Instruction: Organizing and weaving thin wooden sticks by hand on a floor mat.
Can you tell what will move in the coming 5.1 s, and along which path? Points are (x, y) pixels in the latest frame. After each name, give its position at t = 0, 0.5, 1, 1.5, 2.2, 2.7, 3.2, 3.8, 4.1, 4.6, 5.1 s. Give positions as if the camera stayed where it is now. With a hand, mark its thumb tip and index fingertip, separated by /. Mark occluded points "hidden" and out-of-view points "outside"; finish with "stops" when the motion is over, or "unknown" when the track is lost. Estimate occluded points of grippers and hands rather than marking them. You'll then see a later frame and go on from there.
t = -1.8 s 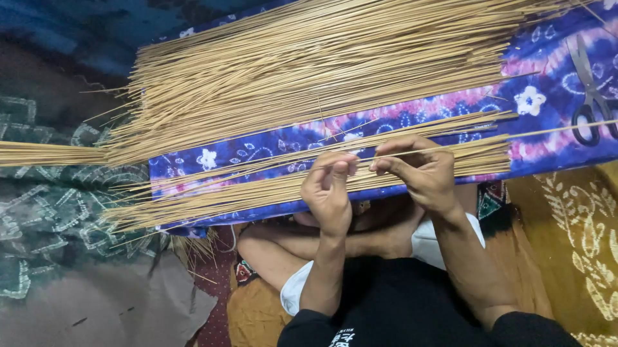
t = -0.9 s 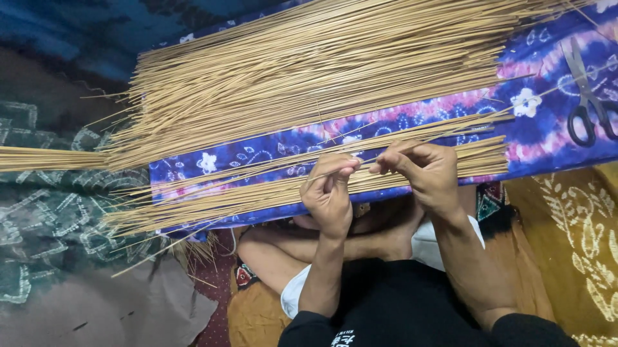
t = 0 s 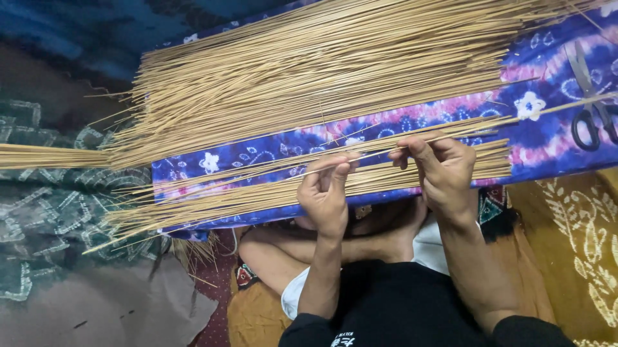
single long thin wooden stick: (372, 154) (371, 157) (373, 156) (373, 157) (373, 157) (373, 152) (374, 155) (373, 163) stops
left hand: (348, 161)/(348, 161) (355, 160)/(363, 160) (371, 160)/(372, 163) (387, 170)/(387, 172) (365, 160)/(366, 163) (330, 149)/(335, 156) (331, 165)/(337, 159) (336, 169)/(333, 169) (354, 167)/(345, 167) (348, 156)/(329, 168) (369, 168)/(344, 160)
right hand: (413, 141)/(402, 144) (418, 148)/(407, 150) (421, 148)/(411, 153) (421, 148)/(409, 152) (420, 150)/(409, 150) (434, 142)/(420, 144) (433, 142)/(420, 147) (419, 152)/(409, 156) (403, 162)/(398, 165) (387, 167)/(382, 167) (400, 165)/(395, 165)

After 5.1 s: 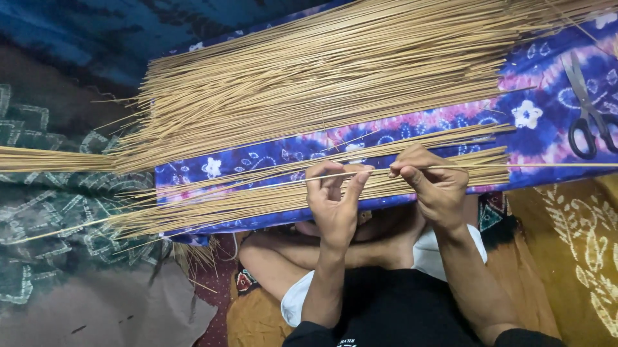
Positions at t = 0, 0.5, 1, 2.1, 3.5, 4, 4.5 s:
left hand: (367, 172)/(342, 165) (374, 176)/(362, 164) (386, 190)/(375, 176) (343, 170)/(348, 179) (321, 165)/(319, 148) (346, 169)/(349, 168) (343, 171)/(347, 169)
right hand: (398, 170)/(393, 169) (412, 164)/(405, 166) (411, 167)/(405, 164) (422, 160)/(416, 159) (424, 158)/(420, 156) (403, 168)/(388, 152) (386, 169)/(386, 178)

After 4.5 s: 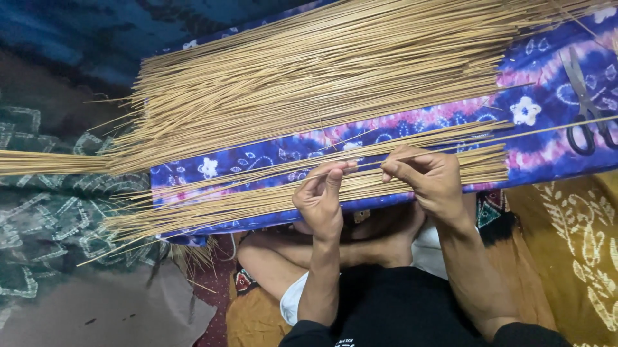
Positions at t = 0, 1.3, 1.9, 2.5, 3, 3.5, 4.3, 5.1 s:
single long thin wooden stick: (369, 164) (368, 165) (364, 165) (316, 173) (296, 171) (291, 170) (282, 183) (274, 186)
left hand: (342, 168)/(346, 166) (327, 165)/(325, 164) (339, 164)/(331, 159) (344, 163)/(330, 156) (328, 161)/(320, 156) (337, 159)/(349, 160) (325, 170)/(340, 168) (308, 174)/(322, 171)
right hand: (385, 165)/(385, 175) (391, 165)/(385, 159) (393, 155)/(393, 159) (404, 146)/(405, 137) (426, 137)/(424, 144) (411, 147)/(411, 152) (398, 162)/(405, 146) (405, 151)/(405, 156)

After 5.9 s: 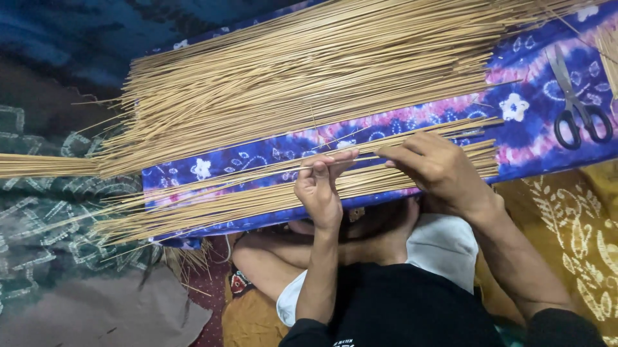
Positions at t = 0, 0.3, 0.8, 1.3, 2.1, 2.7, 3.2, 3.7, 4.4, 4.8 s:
single long thin wooden stick: (270, 174) (290, 162) hidden hidden hidden hidden hidden hidden hidden hidden
small bunch of thin wooden sticks: (310, 160) (310, 160) (310, 160) (321, 153) (317, 155) (316, 141) (313, 140) (311, 138) (311, 149) (304, 145)
left hand: (316, 162)/(332, 163) (336, 165)/(325, 152) (312, 150)/(316, 144) (318, 153)/(321, 146) (322, 161)/(319, 152) (316, 145)/(312, 138) (365, 139)/(338, 136) (346, 136)/(320, 138) (379, 141)/(353, 140) (369, 127)/(348, 92)
right hand: (390, 156)/(384, 152) (423, 140)/(416, 137) (488, 119)/(489, 96) (527, 110)/(516, 101) (428, 146)/(430, 128) (440, 126)/(431, 113) (428, 118)/(449, 121) (588, 49)/(530, 37) (416, 134)/(422, 98) (422, 129)/(448, 125)

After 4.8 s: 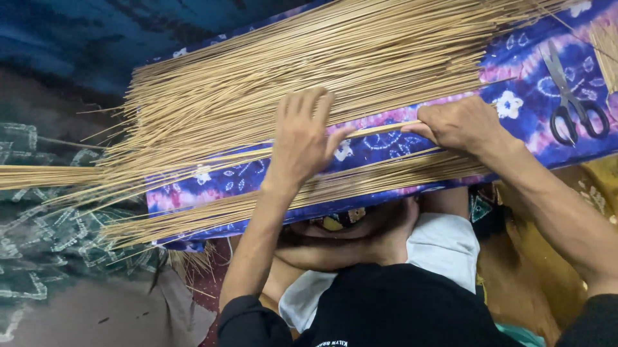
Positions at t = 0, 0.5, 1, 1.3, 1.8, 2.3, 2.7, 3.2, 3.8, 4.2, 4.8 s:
small bunch of thin wooden sticks: (295, 147) (304, 170) hidden hidden hidden hidden hidden hidden hidden hidden hidden
thick bundle of thin wooden sticks: (301, 194) (301, 194) (302, 186) (301, 190) (302, 189) (302, 189) (308, 170) (298, 162) (308, 169) (300, 173) (293, 180)
left hand: (355, 127)/(334, 95) (292, 161)/(276, 172) (303, 198)/(292, 171) (298, 199)/(289, 179) (299, 200)/(290, 175) (288, 198)/(285, 180) (350, 145)/(349, 150) (331, 140)/(333, 147) (374, 148)/(366, 153) (370, 149)/(367, 157) (343, 177)/(332, 167)
right hand: (409, 127)/(435, 123) (429, 148)/(450, 135) (422, 175)/(422, 143) (427, 177)/(426, 148) (424, 178)/(431, 162) (430, 167)/(430, 160) (423, 139)/(433, 134) (472, 110)/(464, 63) (511, 93)/(431, 76) (420, 166)/(415, 113) (415, 165)/(419, 141)

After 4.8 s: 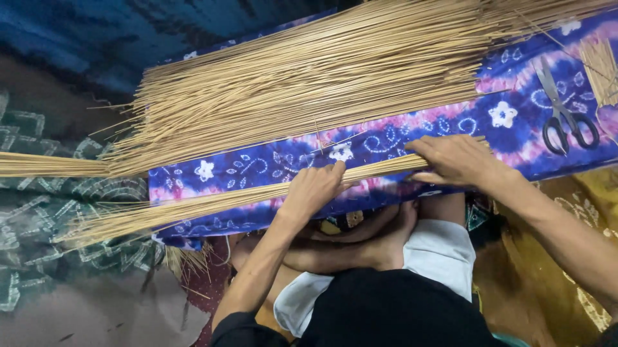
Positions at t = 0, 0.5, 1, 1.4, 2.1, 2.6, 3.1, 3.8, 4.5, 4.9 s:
thick bundle of thin wooden sticks: (295, 187) (307, 179) (308, 180) (307, 176) stops
left hand: (345, 186)/(334, 175) (332, 180)/(327, 174) (329, 179)/(328, 172) (328, 176)/(330, 171) (326, 171)/(329, 166) (325, 171)/(329, 167) (325, 172)/(330, 167) (326, 171)/(330, 164) stops
right hand: (416, 176)/(420, 152) (421, 161)/(419, 154) (420, 165)/(417, 153) (423, 165)/(418, 152) (426, 158)/(420, 143) stops

